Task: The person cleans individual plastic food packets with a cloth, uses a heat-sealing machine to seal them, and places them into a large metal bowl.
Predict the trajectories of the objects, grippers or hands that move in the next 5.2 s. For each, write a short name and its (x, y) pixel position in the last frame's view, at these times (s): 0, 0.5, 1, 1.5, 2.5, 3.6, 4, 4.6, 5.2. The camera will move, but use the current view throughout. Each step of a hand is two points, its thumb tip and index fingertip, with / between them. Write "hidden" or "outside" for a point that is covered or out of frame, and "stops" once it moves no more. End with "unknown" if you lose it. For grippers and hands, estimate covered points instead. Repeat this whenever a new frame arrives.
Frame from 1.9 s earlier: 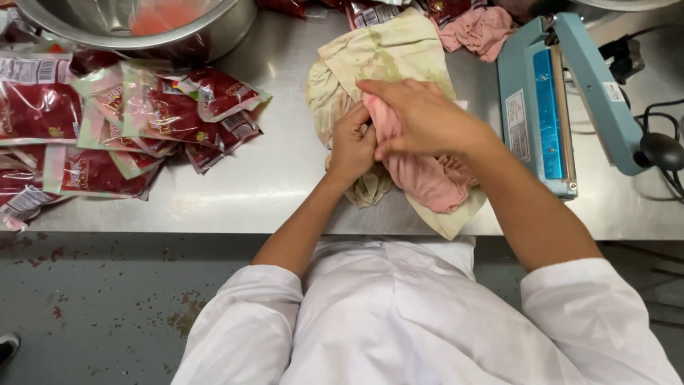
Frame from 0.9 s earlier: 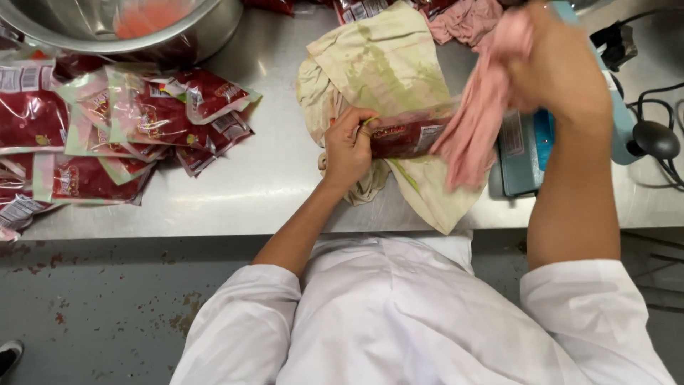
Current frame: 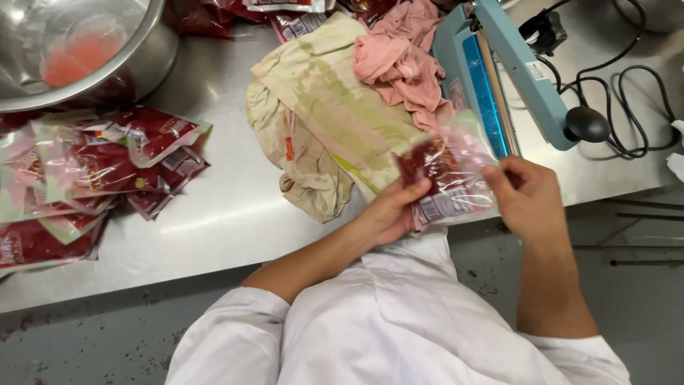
red pork tocino packet: (447, 173) (471, 90) (468, 89) (461, 94) (461, 91) (463, 90) (444, 99) (388, 137) (377, 142)
blue heat sealer with lever arm: (500, 86) (500, 86) (506, 90) (497, 99) (497, 100) (498, 99) (501, 98) (496, 94) (496, 94)
left hand: (426, 178)/(435, 168) (472, 93)/(460, 90) (465, 92)/(453, 90) (460, 91)/(450, 92) (451, 86)/(447, 92) (466, 84)/(459, 88) (436, 98)/(434, 84) (371, 138)/(369, 123) (362, 135)/(361, 125)
right hand: (486, 166)/(486, 181) (515, 97)/(526, 100) (560, 94)/(567, 83) (541, 137)/(542, 121) (541, 135)/(541, 121) (548, 121)/(546, 108) (587, 95)/(596, 68) (416, 132)/(411, 130) (393, 138)/(392, 132)

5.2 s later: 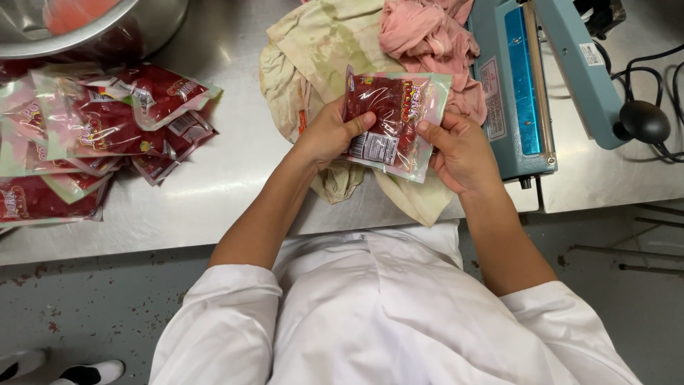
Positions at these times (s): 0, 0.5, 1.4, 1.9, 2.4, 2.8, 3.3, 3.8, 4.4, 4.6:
red pork tocino packet: (395, 122) (382, 119) (385, 103) (384, 108) (378, 126) (385, 121) (383, 131) (391, 128) (392, 130) (387, 133)
left hand: (380, 113)/(379, 102) (370, 110)/(366, 97) (377, 106)/(375, 45) (370, 123)/(362, 105) (374, 150)/(362, 126) (381, 146)/(362, 121) (369, 131)/(362, 124) (389, 171)/(368, 126) (385, 166)/(374, 144) (382, 160)/(371, 143)
right hand: (414, 120)/(413, 113) (399, 115)/(399, 112) (389, 103)/(385, 93) (399, 145)/(407, 94) (374, 144)/(378, 130) (393, 139)/(395, 120) (389, 142)/(391, 122) (394, 144)/(396, 122) (398, 147)/(401, 124) (388, 150)/(390, 123)

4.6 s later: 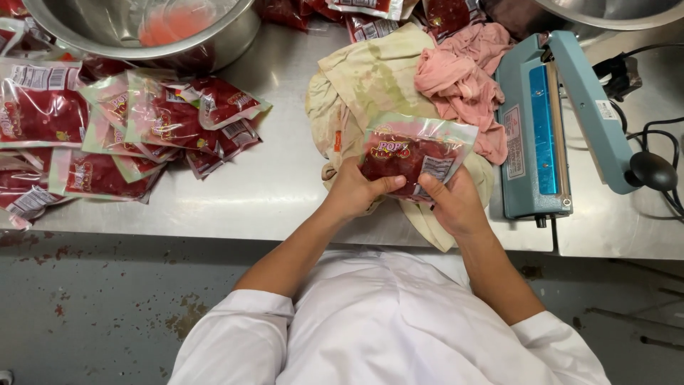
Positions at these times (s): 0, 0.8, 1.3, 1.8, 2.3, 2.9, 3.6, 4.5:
red pork tocino packet: (415, 156) (412, 156) (405, 149) (406, 150) (405, 160) (396, 106) (333, 23) (318, 34)
left hand: (407, 180)/(399, 165) (404, 165)/(400, 156) (391, 154)/(387, 143) (408, 178)/(397, 165) (396, 175)/(389, 157) (375, 79)/(370, 92) (360, 27)/outside outside
right hand: (415, 170)/(419, 148) (403, 167)/(410, 156) (399, 174)/(404, 157) (399, 167)/(402, 157) (406, 169)/(405, 159) (448, 149)/(450, 134) (444, 176)/(437, 171) (450, 184)/(441, 179)

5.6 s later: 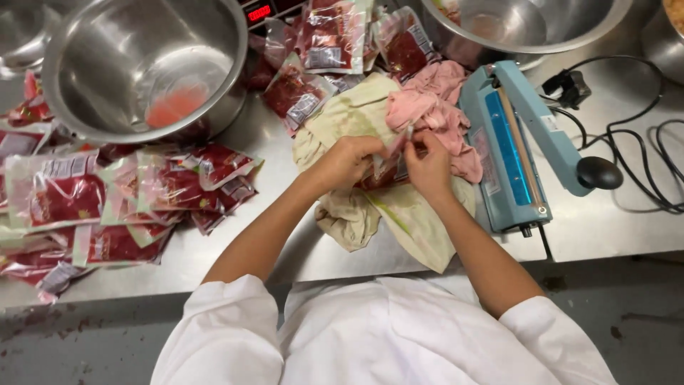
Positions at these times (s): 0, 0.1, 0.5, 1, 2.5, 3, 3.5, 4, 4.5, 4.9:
red pork tocino packet: (391, 163) (388, 162) (393, 168) (395, 172) (393, 169) (402, 170) stops
left hand: (372, 154)/(390, 153) (367, 155)/(382, 136) (374, 176)/(374, 162) (378, 184)/(382, 160) (388, 190)/(384, 169) (394, 197)/(392, 178) (396, 200)/(398, 184) (393, 194)/(390, 167) (388, 182)/(386, 170) (396, 196)/(389, 171)
right hand: (407, 142)/(410, 139) (411, 142)/(412, 141) (423, 152)/(422, 152) (425, 156)/(426, 159) (386, 189)/(394, 166) (395, 198)/(403, 165) (390, 207)/(397, 170) (398, 191)/(405, 172) (393, 199)/(400, 176) (395, 194)/(403, 170)

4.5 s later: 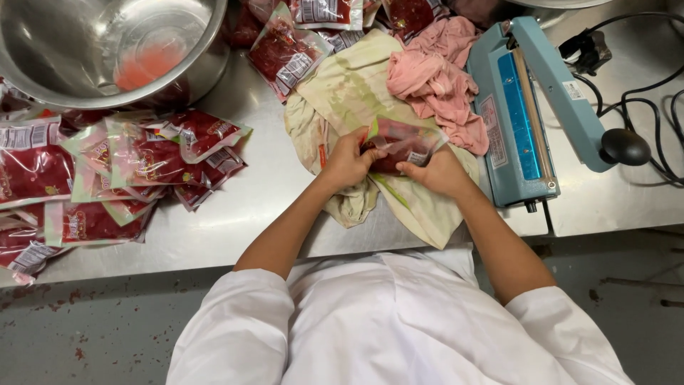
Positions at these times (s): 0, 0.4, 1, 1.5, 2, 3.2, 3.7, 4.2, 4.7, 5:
red pork tocino packet: (403, 145) (402, 144) (401, 132) (414, 127) (411, 140) (403, 153) (402, 144) (406, 140) (411, 136) (414, 132)
left hand: (387, 152)/(386, 137) (396, 167)/(389, 139) (395, 170)/(389, 138) (402, 167)/(395, 134) (399, 164)/(398, 138) (395, 165)/(392, 147) (391, 177)/(378, 139) (390, 170)/(375, 148) (397, 163)/(393, 142) (397, 153)/(391, 133)
right hand: (393, 170)/(400, 145) (395, 164)/(404, 138) (395, 150)/(402, 130) (399, 158)/(408, 129) (397, 167)/(408, 136) (398, 167)/(409, 150) (402, 176)/(410, 144) (397, 158)/(409, 136) (401, 153)/(409, 135) (404, 147)/(412, 132)

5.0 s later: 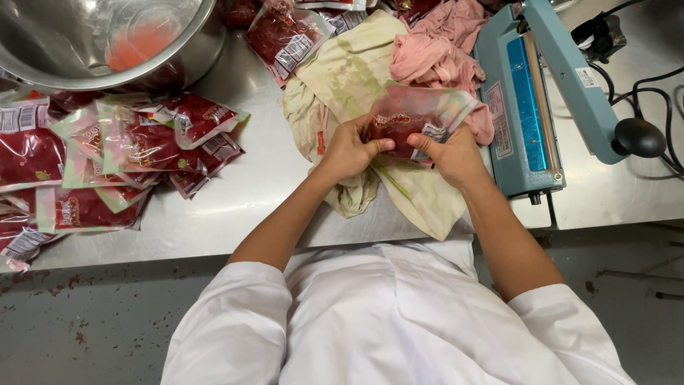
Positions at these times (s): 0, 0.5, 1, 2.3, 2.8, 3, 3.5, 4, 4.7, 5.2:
pink cloth: (437, 66) (437, 66) (437, 66) (437, 66) (437, 66) (437, 66) (447, 65) (443, 71) (425, 68) (398, 58)
red pork tocino packet: (417, 122) (413, 102) (416, 107) (404, 134) (399, 138) (412, 142) (452, 160) (453, 147) (390, 132) (393, 130)
left hand: (398, 144)/(393, 123) (407, 130)/(407, 118) (403, 133)/(392, 104) (394, 154)/(395, 128) (367, 119)/(367, 127) (367, 88)/(373, 69) (415, 24)/(430, 25) (441, 28)/(434, 23) (350, 111)/(352, 125) (353, 107)/(355, 118)
right hand: (405, 137)/(414, 122) (401, 110)/(411, 120) (404, 131)/(416, 111) (397, 155)/(411, 136) (443, 123)/(444, 146) (455, 134)/(448, 141) (504, 158)/(498, 177) (505, 148)/(499, 169) (427, 108)/(430, 113) (407, 51)/(400, 34)

